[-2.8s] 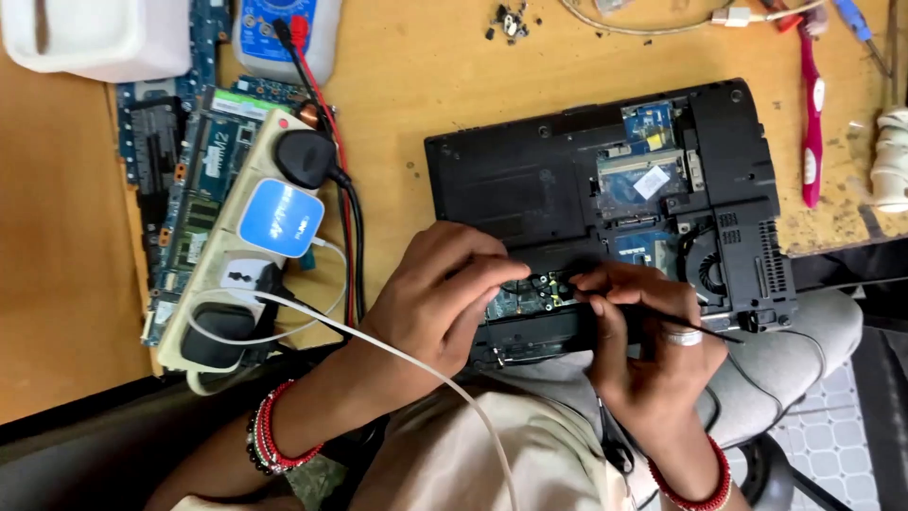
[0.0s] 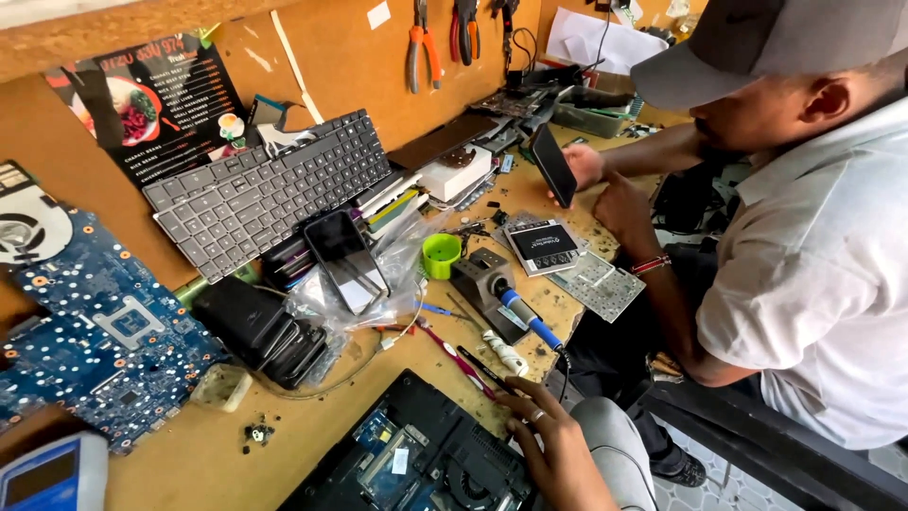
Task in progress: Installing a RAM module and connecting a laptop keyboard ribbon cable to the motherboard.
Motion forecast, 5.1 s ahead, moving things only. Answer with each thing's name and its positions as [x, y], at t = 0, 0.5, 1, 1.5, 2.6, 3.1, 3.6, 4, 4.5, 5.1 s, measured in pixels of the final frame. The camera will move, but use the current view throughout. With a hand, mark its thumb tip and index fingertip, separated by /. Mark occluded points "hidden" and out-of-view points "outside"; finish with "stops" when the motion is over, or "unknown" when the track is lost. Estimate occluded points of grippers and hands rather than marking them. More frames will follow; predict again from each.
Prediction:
green RAM module: hidden hidden hidden hidden [585, 406] [584, 408] [588, 440] [478, 476] [444, 501] outside
right hand: [511, 416]/[491, 397] [522, 417]/[503, 397] [576, 407]/[571, 377] [516, 433]/[507, 402] [516, 457]/[513, 413] [592, 420]/[592, 426] [606, 459]/[616, 457] [484, 486]/[488, 478] outside/[463, 502] outside

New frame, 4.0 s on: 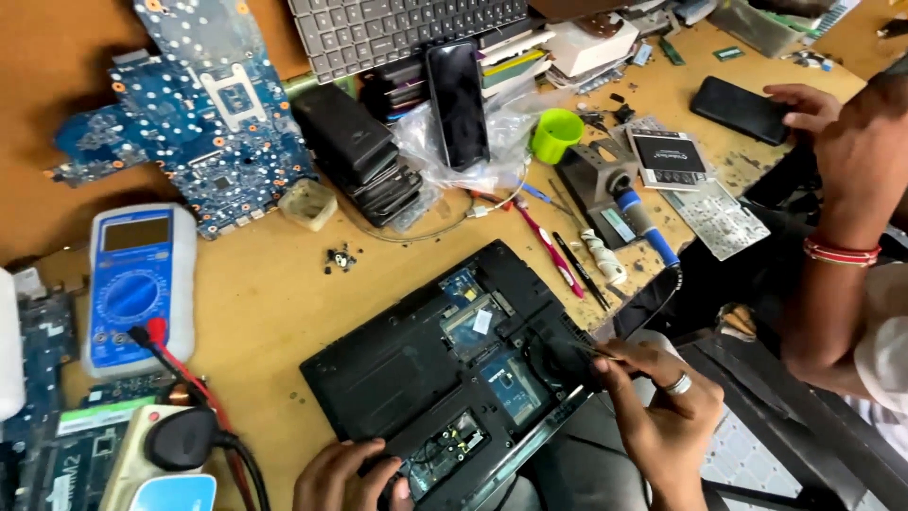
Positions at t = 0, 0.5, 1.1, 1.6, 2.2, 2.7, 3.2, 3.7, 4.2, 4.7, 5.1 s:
green RAM module: [596, 349] [543, 363] [479, 451] [479, 433] [496, 428] [474, 445] [475, 446] [543, 394] [563, 289] [543, 285] [543, 285]
left hand: [404, 471]/[395, 459] [401, 471]/[400, 460] [394, 478]/[397, 465] [377, 480]/[387, 464] [379, 494]/[371, 473] [360, 488]/[362, 460] [381, 479]/[378, 462] [386, 474]/[393, 461] [386, 486]/[390, 467] [398, 488]/[395, 454] [413, 460]/[426, 445]
right hand: [598, 361]/[605, 354] [548, 396]/[562, 370] [496, 455]/[499, 437] [497, 434]/[502, 426] [521, 437]/[515, 432] [493, 452]/[496, 451] [490, 446]/[495, 454] [563, 405]/[574, 397] [587, 308]/[581, 283] [560, 354]/[565, 339] outside/[458, 492]

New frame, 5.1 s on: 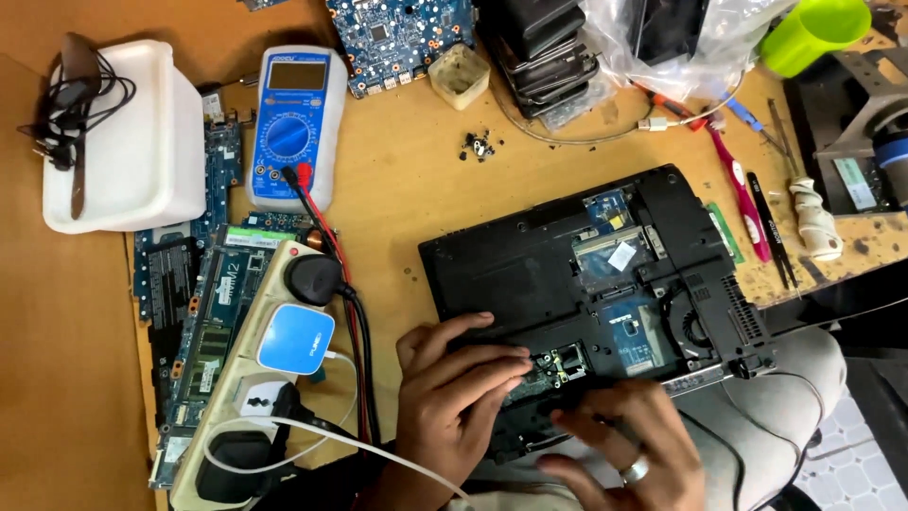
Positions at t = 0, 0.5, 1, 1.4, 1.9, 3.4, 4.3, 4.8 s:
left hand: [516, 370]/[532, 361] [537, 385]/[532, 386] [528, 387]/[530, 380] [529, 393]/[532, 392] [527, 381]/[527, 375] [550, 374]/[543, 384] [547, 374]/[545, 369] [539, 374]/[543, 365]
right hand: [535, 458]/[551, 415] [522, 443]/[523, 434] [549, 403]/[545, 419] [551, 379]/[543, 382] [583, 376]/[566, 366] [578, 382]/[575, 368] [565, 372]/[566, 359] [581, 385]/[576, 368]

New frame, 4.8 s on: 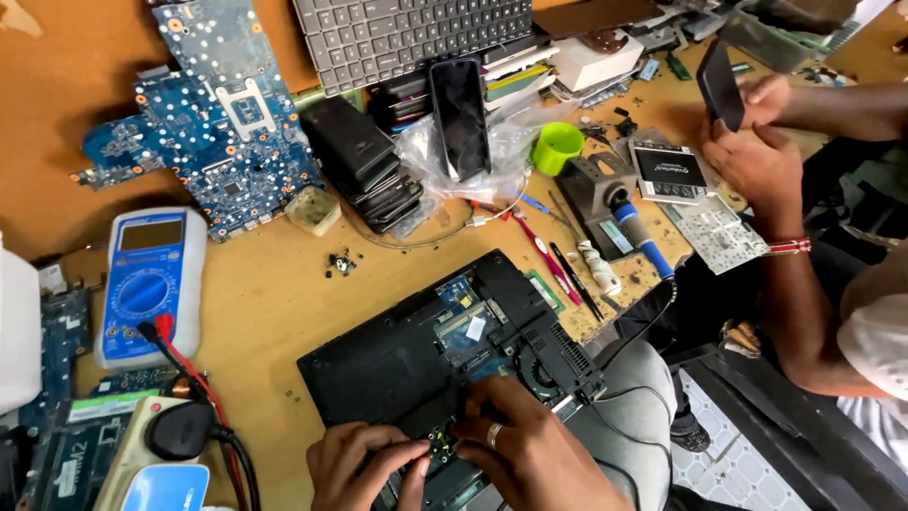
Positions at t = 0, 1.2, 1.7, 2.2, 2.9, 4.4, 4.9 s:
left hand: [429, 453]/[432, 443] [389, 477]/[389, 482] [402, 478]/[407, 484] [385, 464]/[382, 470] [397, 464]/[379, 482] [409, 452]/[389, 471] [392, 465]/[396, 469]
right hand: [455, 449]/[452, 435] [473, 456]/[465, 439] [469, 454]/[463, 439] [464, 452]/[458, 436] [453, 451]/[450, 435] [454, 450]/[450, 439] [449, 444]/[448, 433]

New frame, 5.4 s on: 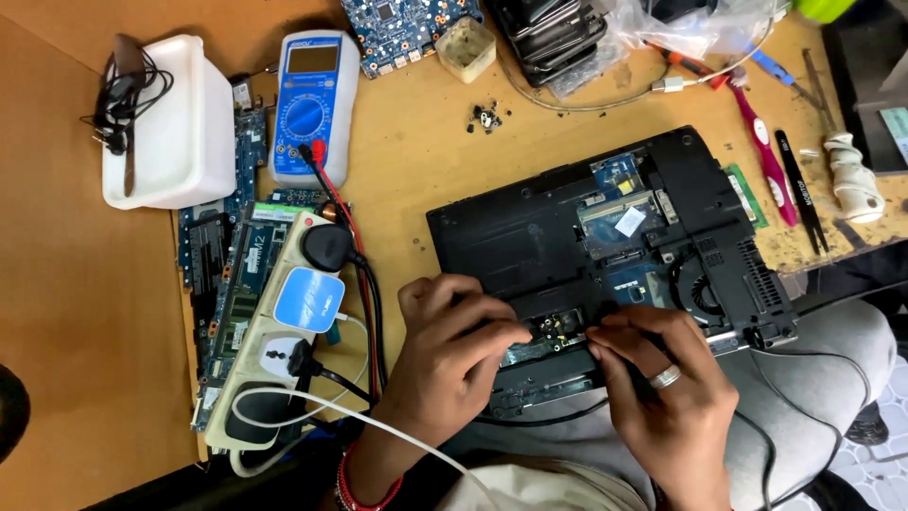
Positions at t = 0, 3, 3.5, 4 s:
black HP laptop: [604, 270] [604, 270] [589, 290] [616, 250]

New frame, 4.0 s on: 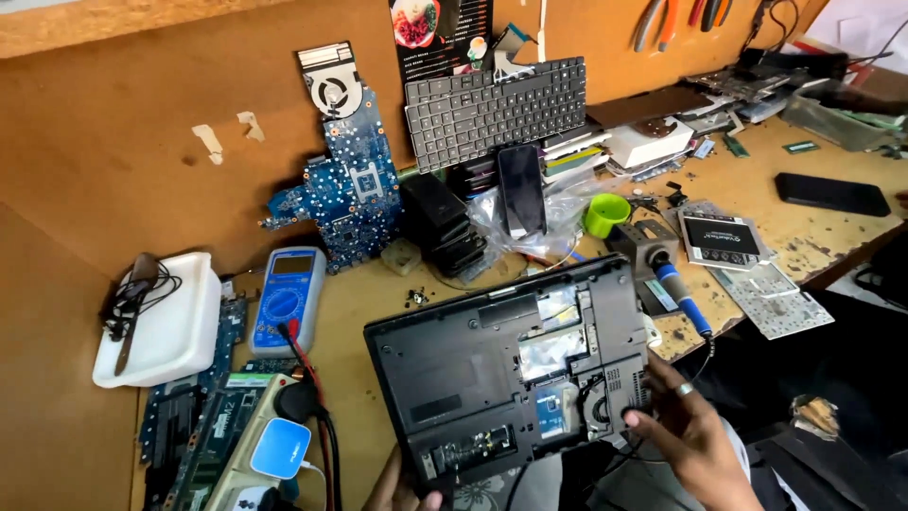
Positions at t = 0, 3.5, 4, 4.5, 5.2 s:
black HP laptop: [511, 376] [469, 363] stops
black laptop keyboard with silver backing: [766, 294] [785, 273] [872, 241] [644, 276] [536, 463]
right hand: [631, 416]/[646, 353] [849, 299]/[868, 297] outside [723, 418]/[723, 415] [639, 425]/[629, 392]

